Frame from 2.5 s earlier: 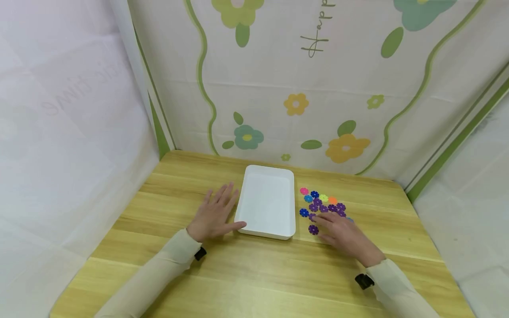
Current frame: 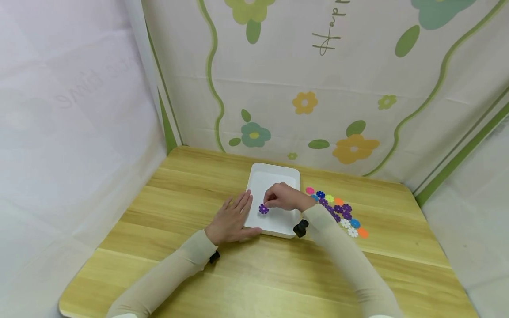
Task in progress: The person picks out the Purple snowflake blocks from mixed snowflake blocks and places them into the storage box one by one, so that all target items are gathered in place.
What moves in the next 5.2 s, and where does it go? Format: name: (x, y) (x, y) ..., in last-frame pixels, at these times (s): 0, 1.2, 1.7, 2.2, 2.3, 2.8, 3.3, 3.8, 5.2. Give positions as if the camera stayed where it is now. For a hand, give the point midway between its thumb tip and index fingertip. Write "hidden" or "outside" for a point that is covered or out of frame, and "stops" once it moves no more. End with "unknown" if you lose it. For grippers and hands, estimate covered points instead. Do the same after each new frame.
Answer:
purple snowflake block: (263, 208) (256, 216) stops
purple snowflake block: (318, 217) (318, 217) (318, 217) (318, 217) (318, 217) (318, 217) (317, 216) (309, 200) (258, 203)
right hand: (265, 208) (266, 214) (312, 209) (321, 220) (320, 219) (317, 219) (321, 216) (314, 201) (261, 201)

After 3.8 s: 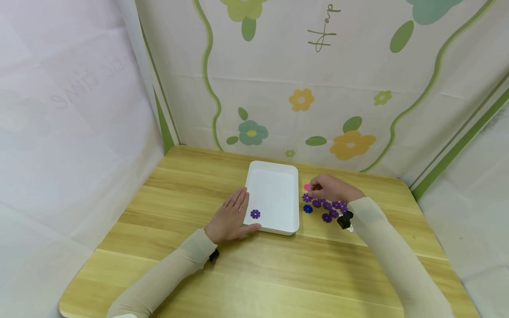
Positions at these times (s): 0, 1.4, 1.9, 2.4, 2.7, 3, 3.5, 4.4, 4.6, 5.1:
purple snowflake block: (307, 197) (257, 201) stops
purple snowflake block: (317, 203) (317, 203) (317, 203) (317, 203) (317, 203) (317, 203) (316, 203) (305, 189) (295, 183) (266, 183)
right hand: (312, 197) (260, 199) (266, 195) (303, 192) (315, 200) (318, 206) (315, 208) (309, 189) (298, 184) (268, 182)

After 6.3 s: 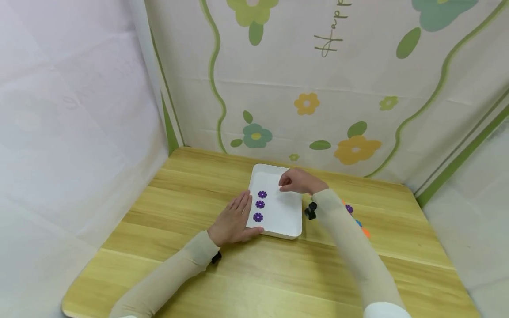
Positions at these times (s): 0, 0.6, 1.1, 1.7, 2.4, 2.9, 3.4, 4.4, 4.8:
purple snowflake block: (330, 223) (330, 223) (331, 223) (334, 221) (331, 210) (307, 190) (277, 179) (265, 185) (265, 186)
right hand: (281, 190) (321, 216) (330, 227) (330, 226) (331, 213) (307, 191) (275, 179) (264, 183) (278, 180)

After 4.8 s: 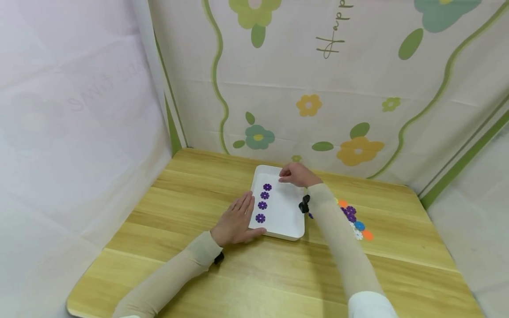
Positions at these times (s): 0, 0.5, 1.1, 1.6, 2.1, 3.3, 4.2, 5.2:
purple snowflake block: (340, 220) (340, 220) (340, 220) (340, 218) (340, 219) (288, 182) (270, 178) (269, 178)
right hand: (280, 181) (321, 192) (342, 222) (339, 223) (343, 220) (292, 182) (274, 178) (302, 184)

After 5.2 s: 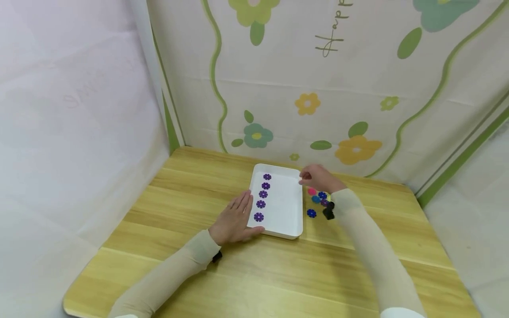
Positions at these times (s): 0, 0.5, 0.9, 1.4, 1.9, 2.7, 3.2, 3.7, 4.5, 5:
purple snowflake block: (331, 210) (331, 210) (330, 209) (330, 208) (329, 207) (298, 204) (287, 217) (285, 221) stops
right hand: (301, 183) (335, 206) (332, 212) (331, 212) (333, 206) (301, 203) (287, 215) (285, 219) (314, 205) (327, 206)

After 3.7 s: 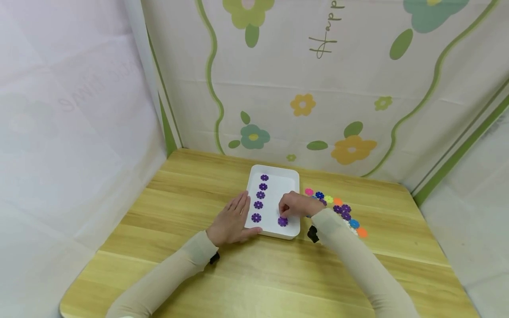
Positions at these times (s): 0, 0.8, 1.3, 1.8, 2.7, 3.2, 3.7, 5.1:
purple snowflake block: (322, 202) (322, 202) (322, 202) (323, 201) (321, 201) (321, 205) (309, 201) (282, 209)
right hand: (282, 219) (311, 205) (324, 206) (322, 206) (322, 205) (324, 203) (313, 199) (282, 208)

